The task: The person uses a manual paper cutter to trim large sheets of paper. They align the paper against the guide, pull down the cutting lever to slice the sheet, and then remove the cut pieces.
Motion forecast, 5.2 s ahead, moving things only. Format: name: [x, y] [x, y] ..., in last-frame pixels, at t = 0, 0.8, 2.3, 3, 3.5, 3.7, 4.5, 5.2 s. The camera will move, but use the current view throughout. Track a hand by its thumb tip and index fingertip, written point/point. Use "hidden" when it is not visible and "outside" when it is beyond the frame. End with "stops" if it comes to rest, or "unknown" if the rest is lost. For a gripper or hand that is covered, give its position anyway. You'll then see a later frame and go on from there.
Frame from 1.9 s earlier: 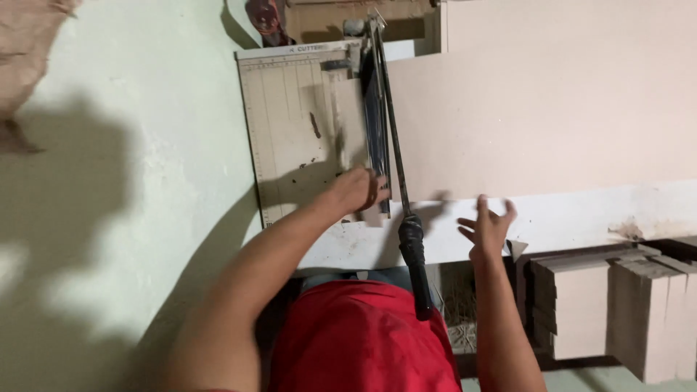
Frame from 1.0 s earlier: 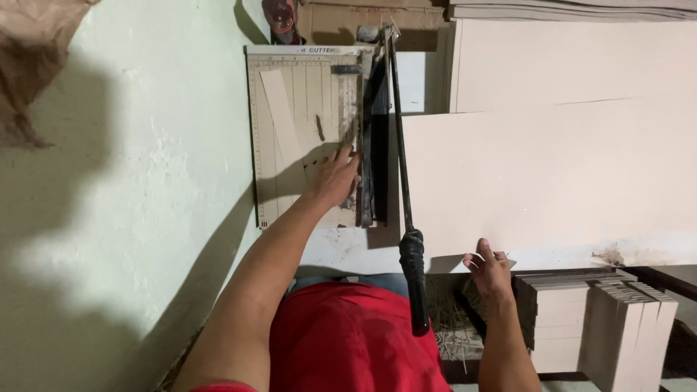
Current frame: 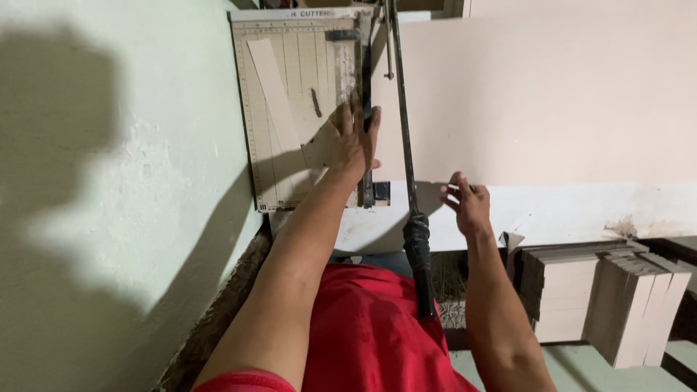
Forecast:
paper cutter lever with black handle: [411, 180] [400, 183] [402, 180] [402, 180] [402, 179] [393, 162] [399, 182] [399, 182]
large beige paper sheet: [544, 100] [560, 106] [566, 124] [551, 108] [563, 110] [575, 111] [582, 118] [560, 117]
narrow beige paper strip: hidden hidden [362, 120] [297, 117] stops
narrow beige paper strip: hidden hidden hidden hidden hidden [380, 96] [320, 125] [308, 119]
left hand: [378, 163]/[379, 110] [374, 164]/[376, 110] [341, 173]/[335, 171] [388, 158]/[382, 102] [372, 163]/[373, 104] [371, 161]/[375, 104] [338, 181]/[338, 189] [376, 167]/[376, 112]
right hand: [461, 173]/[453, 180] [384, 256]/[408, 216] [470, 191]/[472, 199] [456, 176]/[449, 183] [370, 267]/[410, 215] [387, 246]/[401, 215] [496, 177]/[498, 191] [455, 184]/[449, 194]

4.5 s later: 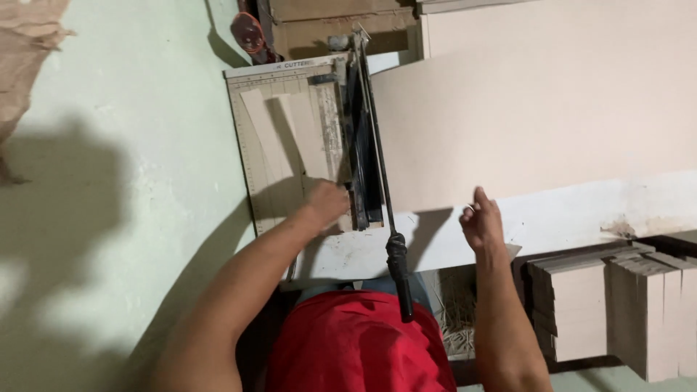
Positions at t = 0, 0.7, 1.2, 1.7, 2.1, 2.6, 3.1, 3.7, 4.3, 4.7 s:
paper cutter lever with black handle: [388, 199] [388, 199] [381, 186] [387, 199] [387, 199] [387, 199] [387, 199] [387, 199] [377, 183] [387, 202]
large beige paper sheet: [544, 125] [523, 126] [538, 129] [538, 129] [543, 131] [519, 125] [514, 129] [503, 130] [528, 126] [528, 126]
narrow beige paper strip: hidden hidden [360, 130] [365, 144] [294, 150] stops
narrow beige paper strip: hidden hidden hidden hidden hidden hidden hidden hidden [361, 130] [352, 149]
left hand: [331, 206]/[332, 213] [365, 189]/[359, 139] [364, 188]/[360, 139] [355, 161]/[364, 158] [316, 197]/[321, 191] [375, 183]/[362, 135] [365, 182]/[358, 139] [362, 193]/[354, 143] [362, 196]/[359, 142] [358, 215]/[354, 217]
right hand: [479, 187]/[483, 200] [440, 197]/[437, 208] [384, 262]/[394, 230] [416, 236]/[422, 225] [477, 200]/[479, 213] [445, 195]/[443, 201] [438, 200]/[434, 204] [420, 198]/[419, 214] [376, 260]/[390, 230] [464, 201]/[473, 208]

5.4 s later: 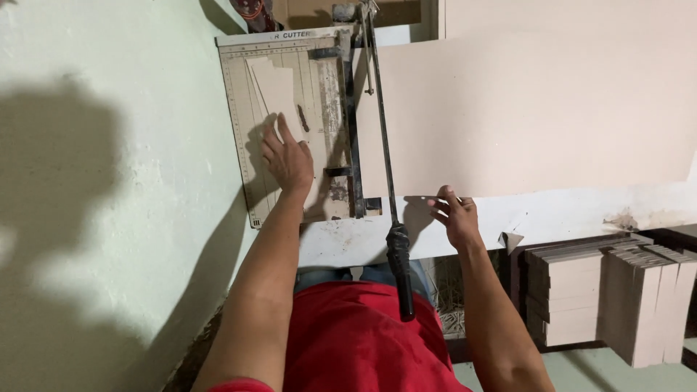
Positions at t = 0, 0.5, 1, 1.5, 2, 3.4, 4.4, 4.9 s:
paper cutter lever with black handle: [390, 189] [390, 189] [380, 171] [391, 190] stops
large beige paper sheet: [526, 114] [532, 119] [541, 123] [541, 123] [541, 129] [535, 121] [512, 114] [508, 114]
narrow beige paper strip: hidden hidden [362, 113] [366, 128] [298, 133] [297, 137] hidden hidden
narrow beige paper strip: hidden hidden hidden hidden hidden [363, 132] [300, 131] [300, 131]
left hand: [304, 143]/[281, 115] [361, 178]/[358, 123] [362, 177]/[358, 123] [377, 184]/[381, 176] [323, 178]/[325, 172] [353, 163]/[368, 162] [355, 164]/[351, 140] [362, 180]/[360, 123]
right hand: [447, 187]/[441, 193] [397, 226]/[409, 209] [380, 255]/[390, 221] [416, 247]/[419, 220] [475, 193]/[474, 205] [421, 242]/[420, 216] [441, 188]/[441, 195] [387, 234]/[400, 208]

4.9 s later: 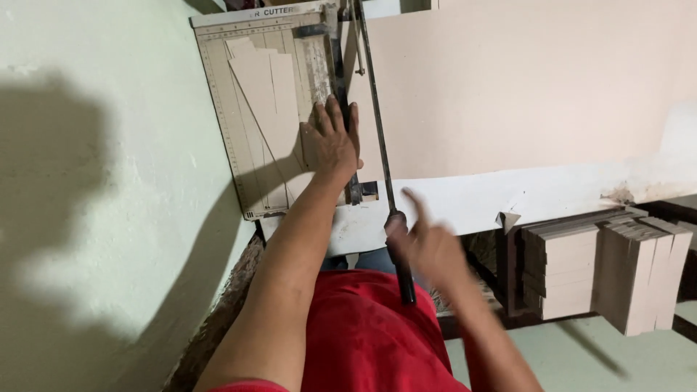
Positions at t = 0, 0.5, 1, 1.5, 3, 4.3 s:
paper cutter lever with black handle: [387, 177] [377, 157] [386, 171] [386, 171] [386, 171] [380, 167]
large beige paper sheet: [507, 90] [522, 95] [522, 95] [512, 109] [510, 97] [510, 97]
narrow beige paper strip: hidden [356, 93] [356, 112] [282, 114] [283, 114] hidden
narrow beige paper strip: hidden hidden hidden hidden [334, 115] [281, 113]
left hand: [356, 165]/[351, 106] [359, 164]/[352, 106] [370, 183]/[372, 170] [324, 162]/[322, 154] [348, 185]/[346, 189] [360, 165]/[353, 110]
right hand: [385, 222]/[397, 194] [379, 238]/[388, 205] [424, 216]/[420, 202] [451, 177]/[453, 185] [468, 175]/[470, 182] [380, 259]/[401, 215]

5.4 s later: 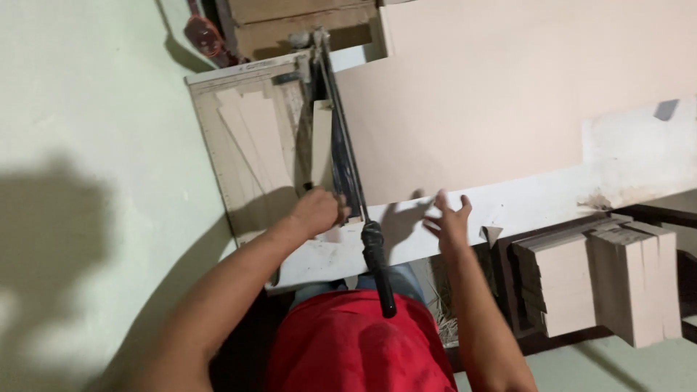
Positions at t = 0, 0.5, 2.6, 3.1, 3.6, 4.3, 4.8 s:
large beige paper sheet: [463, 120] [437, 122] hidden [550, 113] [506, 115] [441, 138] [436, 118]
narrow beige paper strip: [321, 152] [266, 149] [259, 146] [259, 146] [254, 142] stops
left hand: [327, 214]/[330, 217] [326, 186]/[324, 155] [293, 170]/[246, 152] [270, 164]/[253, 143] [270, 163]/[243, 161] [299, 172]/[270, 147] [348, 186]/[333, 139]
right hand: [443, 191]/[457, 196] [419, 190]/[418, 197] unknown

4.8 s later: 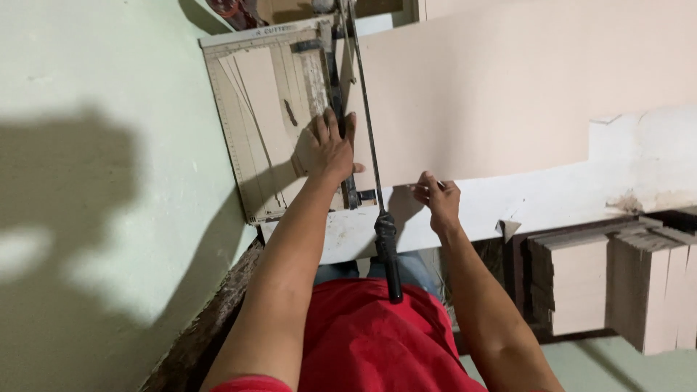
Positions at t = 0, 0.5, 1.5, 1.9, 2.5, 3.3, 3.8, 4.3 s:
paper cutter lever with black handle: [377, 179] [373, 173] [373, 163] [377, 174] [379, 176] [379, 176] [373, 159] [378, 175]
large beige paper sheet: [465, 100] [464, 93] [477, 98] [477, 98] [481, 104] [456, 96] [468, 97] [468, 97]
narrow beige paper strip: hidden hidden [349, 101] [352, 104] [269, 115] [271, 108] stops
left hand: [363, 168]/[351, 116] [357, 169]/[345, 115] [356, 169]/[349, 115] [382, 137]/[339, 109] [312, 180]/[310, 175] [357, 167]/[347, 112] [357, 165]/[350, 112] [366, 161]/[370, 148]
right hand: [424, 171]/[423, 181] [360, 258]/[388, 209] [378, 250]/[386, 211] [370, 263]/[401, 210] [473, 167]/[477, 179] [380, 221]/[401, 187] [379, 243]/[387, 210] [386, 248]/[402, 207]

